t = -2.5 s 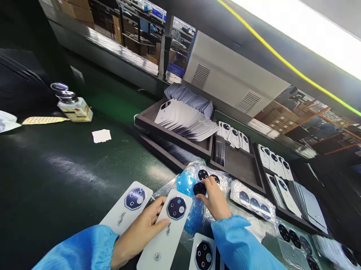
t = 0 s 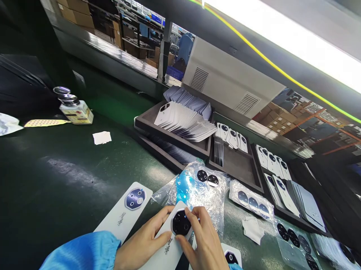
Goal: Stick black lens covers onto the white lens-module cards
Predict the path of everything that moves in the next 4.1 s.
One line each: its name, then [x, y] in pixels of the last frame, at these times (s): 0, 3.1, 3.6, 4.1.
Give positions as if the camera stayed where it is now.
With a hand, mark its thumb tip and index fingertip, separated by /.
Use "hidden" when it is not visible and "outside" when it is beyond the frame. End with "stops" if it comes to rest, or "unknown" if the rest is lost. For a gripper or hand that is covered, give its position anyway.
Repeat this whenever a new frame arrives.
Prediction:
white phone back card with lens module: [166, 246] [176, 237] [175, 236] [175, 234]
round black lens cover: [182, 223] [201, 249] [201, 245] [200, 242]
right hand: [187, 235]/[183, 208] [200, 245]/[194, 238] [201, 240]/[195, 234] [201, 237]/[195, 232]

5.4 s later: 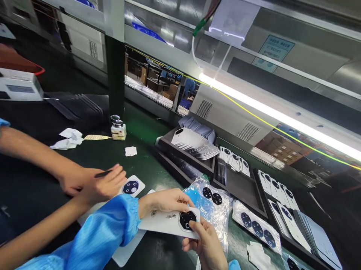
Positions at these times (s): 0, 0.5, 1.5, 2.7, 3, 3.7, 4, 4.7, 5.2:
white phone back card with lens module: [169, 218] [124, 164] [96, 153] [99, 156] [96, 157] [114, 205] [141, 220] [167, 222] [166, 225]
round black lens cover: [188, 220] [136, 171] [107, 160] [105, 163] [103, 163] [143, 190] [161, 204] [179, 201] [177, 203]
right hand: [187, 216]/[185, 218] [133, 170]/[137, 173] [103, 159]/[106, 161] [100, 163]/[103, 163] [98, 163]/[101, 164] [139, 188]/[143, 186] [161, 200]/[166, 198] [182, 195]/[182, 196] [179, 196]/[179, 197]

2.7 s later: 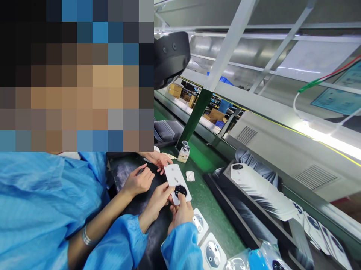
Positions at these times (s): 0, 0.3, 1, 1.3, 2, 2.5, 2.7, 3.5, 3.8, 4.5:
white phone back card with lens module: [178, 184] [175, 184] [206, 260] outside outside outside outside outside outside outside
round black lens cover: [180, 192] [179, 192] [232, 253] outside outside outside outside outside outside outside
left hand: [156, 167]/[156, 173] [177, 184]/[177, 186] unknown
right hand: [179, 191]/[178, 191] [178, 192]/[177, 191] [235, 254]/[224, 242] outside outside outside outside outside outside outside

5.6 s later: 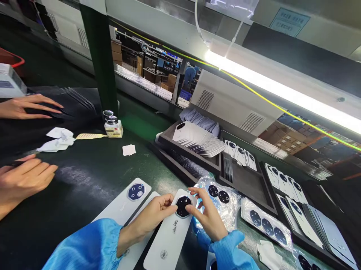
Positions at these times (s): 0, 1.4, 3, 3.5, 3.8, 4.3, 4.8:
white phone back card with lens module: [172, 232] [171, 229] [103, 170] hidden hidden hidden hidden
round black lens cover: [183, 206] [182, 202] hidden hidden outside outside outside
left hand: [182, 205]/[175, 210] [181, 202]/[172, 208] [73, 150]/[80, 147] unknown

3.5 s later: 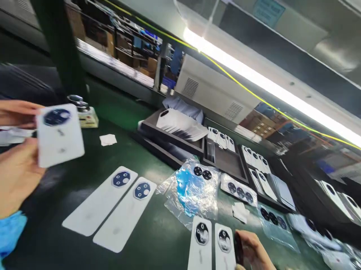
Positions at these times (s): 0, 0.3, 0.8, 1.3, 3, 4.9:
round black lens cover: hidden [213, 237] [208, 234] [214, 246] [206, 216] [208, 196]
white phone back card with lens module: [200, 246] [200, 246] [200, 246] [200, 246] [189, 220] [189, 211]

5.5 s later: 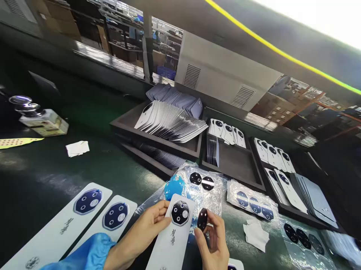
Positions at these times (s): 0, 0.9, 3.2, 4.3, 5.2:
round black lens cover: [202, 220] [202, 219] [217, 222] [216, 221] [214, 221]
right hand: [200, 226]/[204, 212] [198, 223]/[203, 211] [211, 223]/[218, 212] stops

